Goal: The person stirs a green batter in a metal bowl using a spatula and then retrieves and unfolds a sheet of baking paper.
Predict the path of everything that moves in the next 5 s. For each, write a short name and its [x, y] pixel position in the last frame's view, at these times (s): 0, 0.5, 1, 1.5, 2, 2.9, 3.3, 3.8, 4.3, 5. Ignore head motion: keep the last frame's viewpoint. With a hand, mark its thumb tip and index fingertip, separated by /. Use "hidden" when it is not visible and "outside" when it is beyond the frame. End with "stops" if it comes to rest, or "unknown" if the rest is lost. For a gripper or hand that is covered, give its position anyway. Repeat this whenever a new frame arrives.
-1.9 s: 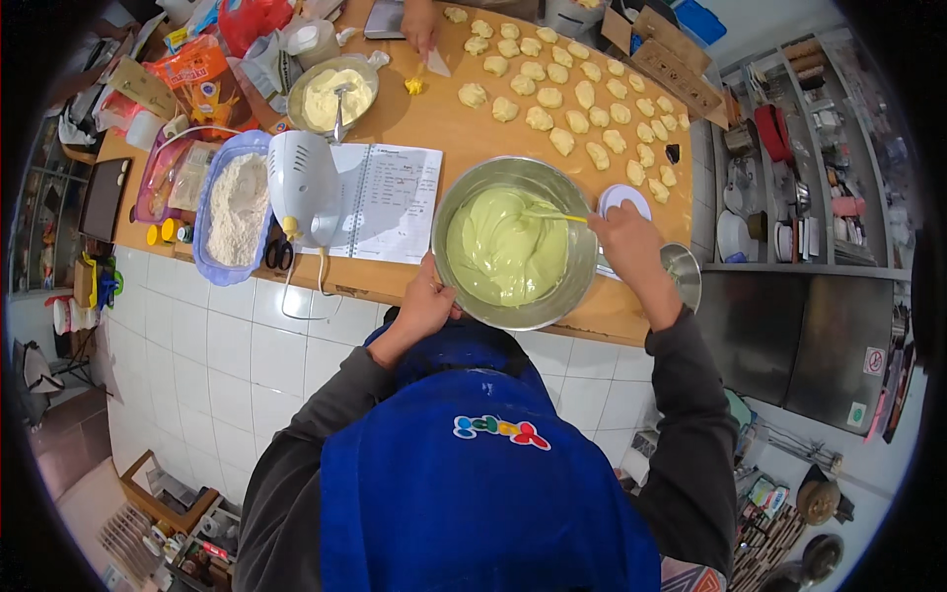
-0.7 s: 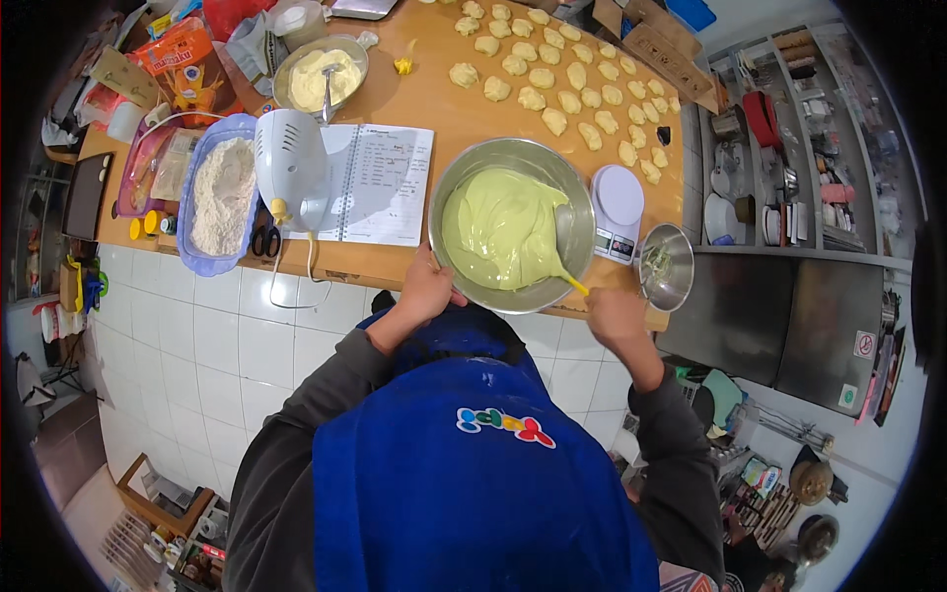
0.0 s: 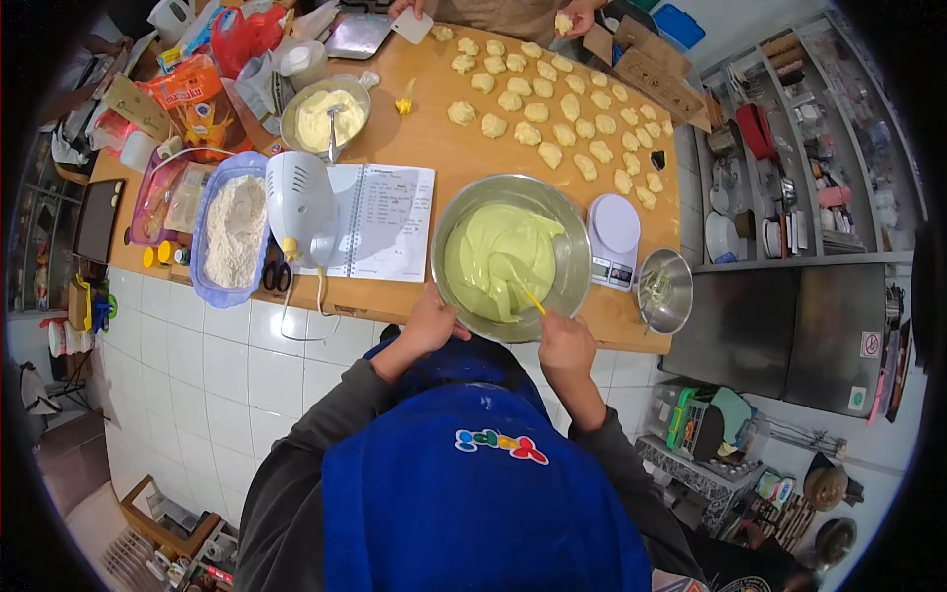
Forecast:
yellow spatula: [527, 293] [542, 302] [538, 303] [545, 304] [539, 304] [554, 303] [558, 302] [559, 292] [558, 260] [528, 268]
left hand: [452, 306]/[448, 277] [452, 307]/[451, 284] [455, 307]/[451, 282] [454, 307]/[452, 285] [455, 308]/[455, 291] [445, 295]/[434, 278] [445, 299]/[435, 273] [444, 301]/[433, 262] [456, 316]/[449, 280] [453, 313]/[449, 288]
right hand: [549, 329]/[551, 320] [557, 346]/[559, 343] [550, 348]/[552, 344] [550, 349]/[551, 345] [549, 348]/[548, 347] [561, 342]/[561, 346] [557, 345]/[558, 346] [561, 338]/[560, 338] [557, 301]/[560, 301] [550, 311]/[551, 290]

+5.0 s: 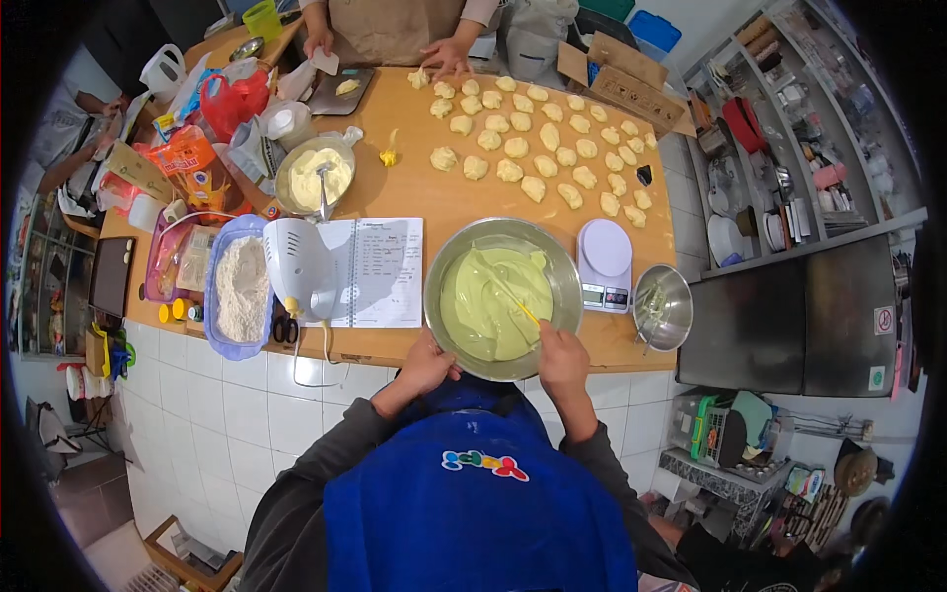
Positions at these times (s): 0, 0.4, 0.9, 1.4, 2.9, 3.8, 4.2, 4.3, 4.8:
yellow spatula: [521, 305] [540, 330] [537, 325] [526, 254] [579, 317] [542, 368] [539, 328] [543, 309] [569, 301]
left hand: [454, 354]/[449, 330] [455, 352]/[450, 320] [455, 353]/[448, 318] [451, 331]/[443, 305] [455, 335]/[452, 306] [481, 364]/[483, 342] [473, 359]/[473, 353] [446, 330]/[437, 324] [436, 298]/[434, 308]
right hand: [547, 344]/[545, 324] [560, 368]/[561, 354] [556, 358]/[558, 346] [574, 262]/[563, 253] [619, 329]/[617, 328] [561, 386]/[566, 391] [558, 352]/[562, 351] [565, 342]/[568, 338] [596, 330]/[598, 329]

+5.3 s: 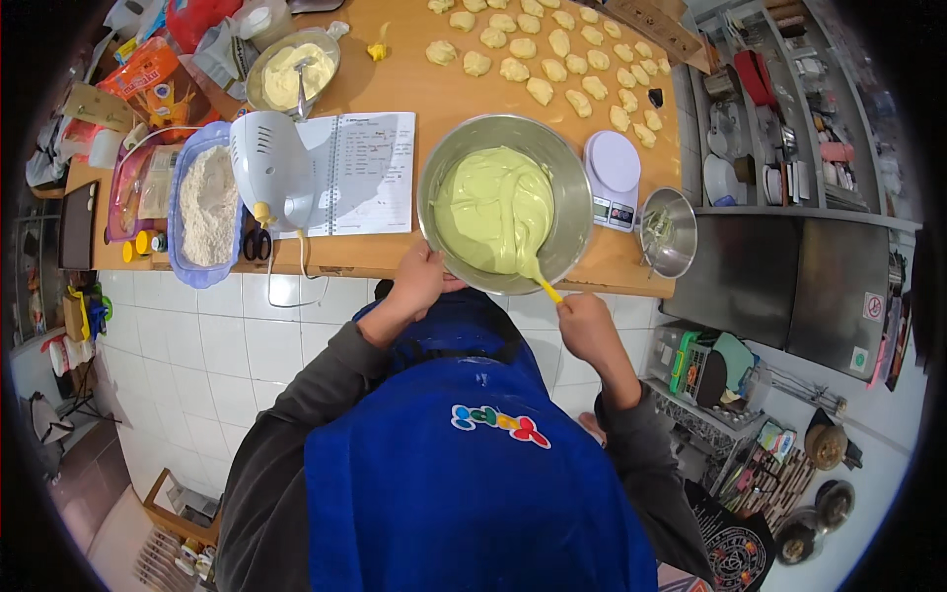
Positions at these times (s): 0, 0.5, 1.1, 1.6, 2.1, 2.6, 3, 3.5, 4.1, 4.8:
yellow spatula: [542, 281] [537, 246] [552, 223] [572, 217] [540, 282] [542, 244] [547, 232] [551, 240] [563, 244] [543, 223]
left hand: [443, 247]/[452, 243] [457, 260]/[451, 259] [434, 174]/[421, 182] [426, 209]/[416, 221] [444, 245]/[449, 249] [452, 256]/[446, 258] [428, 172]/[416, 177] [420, 215]/[415, 222] [450, 267]/[458, 264] [464, 274]/[463, 275]
right hand: [561, 304]/[565, 316] [557, 273]/[558, 279] [572, 268]/[576, 258] [598, 261]/[600, 255] [561, 304]/[568, 318] [562, 269]/[559, 279] [566, 264]/[569, 266] [578, 277]/[577, 266] [582, 286]/[584, 286] [560, 260]/[563, 259]

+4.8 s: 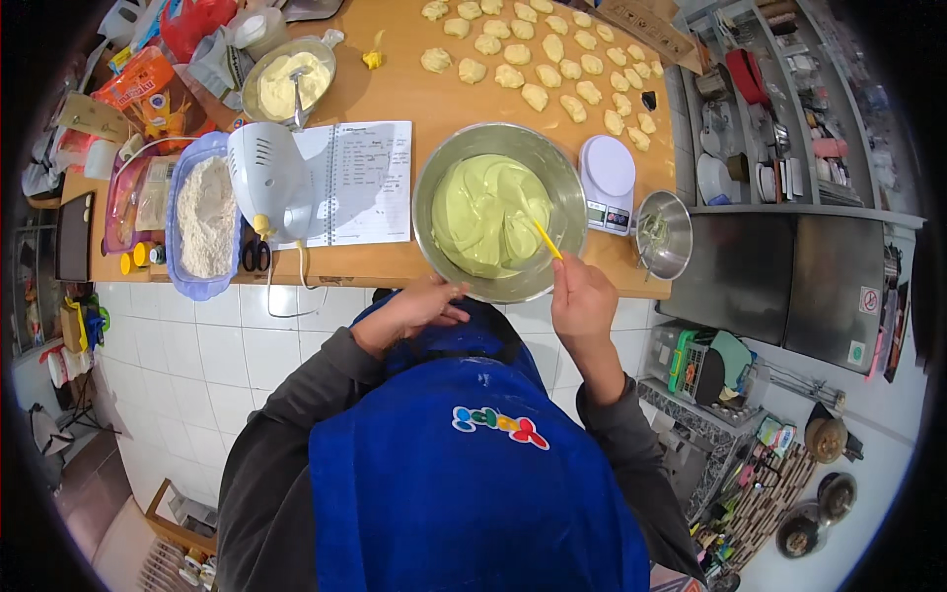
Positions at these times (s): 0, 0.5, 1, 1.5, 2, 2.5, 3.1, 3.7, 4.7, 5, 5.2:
yellow spatula: [540, 231] [535, 225] [566, 208] [521, 290] [530, 238] [549, 240] [541, 254] [545, 253] [539, 270] stops
left hand: [463, 282]/[461, 283] [418, 192]/[412, 201] [417, 215]/[410, 225] [432, 247]/[437, 251] [424, 233]/[413, 240] [419, 204]/[414, 211] [421, 210]/[416, 220] [423, 217]/[423, 230] [373, 237]/[388, 231] [421, 228]/[429, 237] [458, 223]/[449, 246]
right hand: [557, 267]/[560, 266] [569, 266]/[566, 257] [601, 242]/[600, 239] [544, 304]/[546, 318] [555, 271]/[555, 267] [564, 270]/[565, 275] [562, 304]/[564, 301] [558, 302]/[559, 302] [600, 291]/[616, 278] [543, 279]/[561, 260] [465, 305]/[488, 267]

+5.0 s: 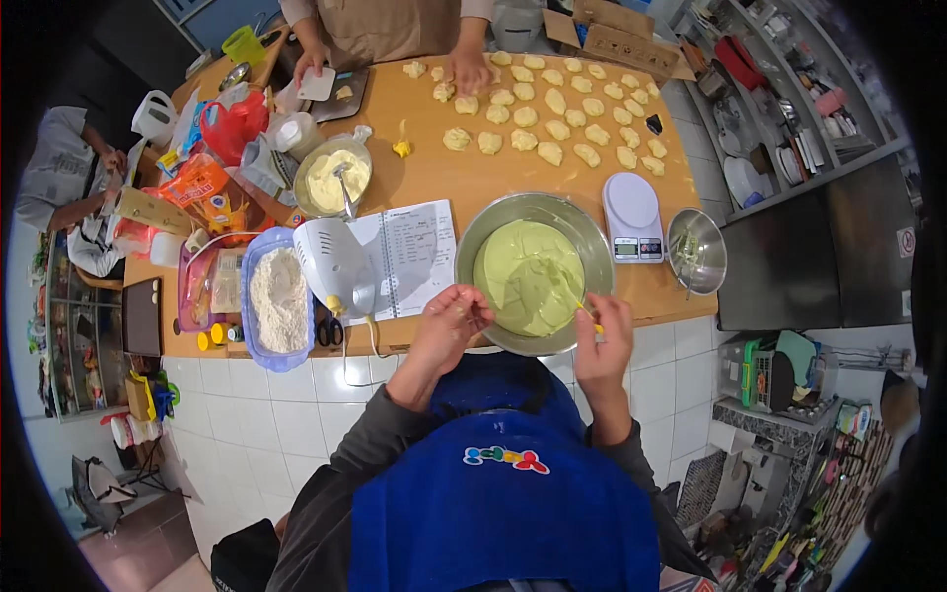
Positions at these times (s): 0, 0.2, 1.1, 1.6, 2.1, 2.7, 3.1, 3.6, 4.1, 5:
left hand: [470, 291]/[479, 297] [502, 282]/[498, 303] [502, 285]/[502, 283] [683, 271]/[675, 292] [746, 295]/[744, 283] [788, 266]/[785, 261] [806, 258]/[802, 253] [782, 187]/[778, 184] [759, 115]/[754, 112] [767, 108]/[762, 104]
right hand: [581, 316]/[594, 297] [516, 349]/[530, 314] [641, 337]/[644, 336] [732, 398]/[733, 397] [734, 384]/[735, 383] [692, 427]/[692, 431] [728, 395]/[728, 401] [784, 191]/[782, 194] [813, 167]/[805, 169] [799, 177]/[799, 184]

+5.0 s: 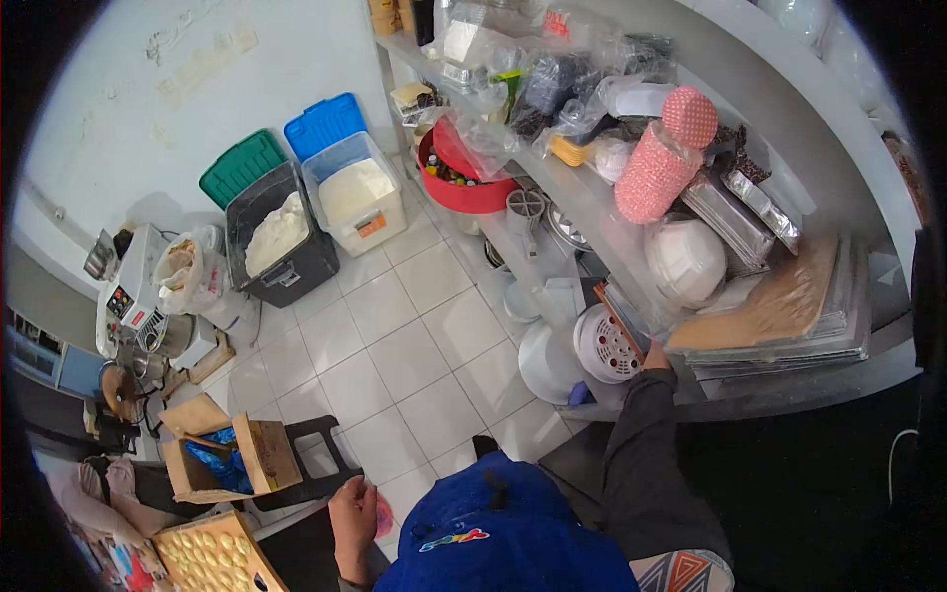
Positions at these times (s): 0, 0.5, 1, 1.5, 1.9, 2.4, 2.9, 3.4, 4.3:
square metal baking pan: [629, 314] [567, 273] [419, 454] outside outside outside outside outside outside
left hand: [371, 489]/[362, 481] [368, 512]/[355, 504] [389, 544]/[395, 539] outside outside unknown
right hand: [642, 343]/[649, 346] [627, 309]/[622, 305] [447, 450]/[426, 434] outside outside outside outside outside outside

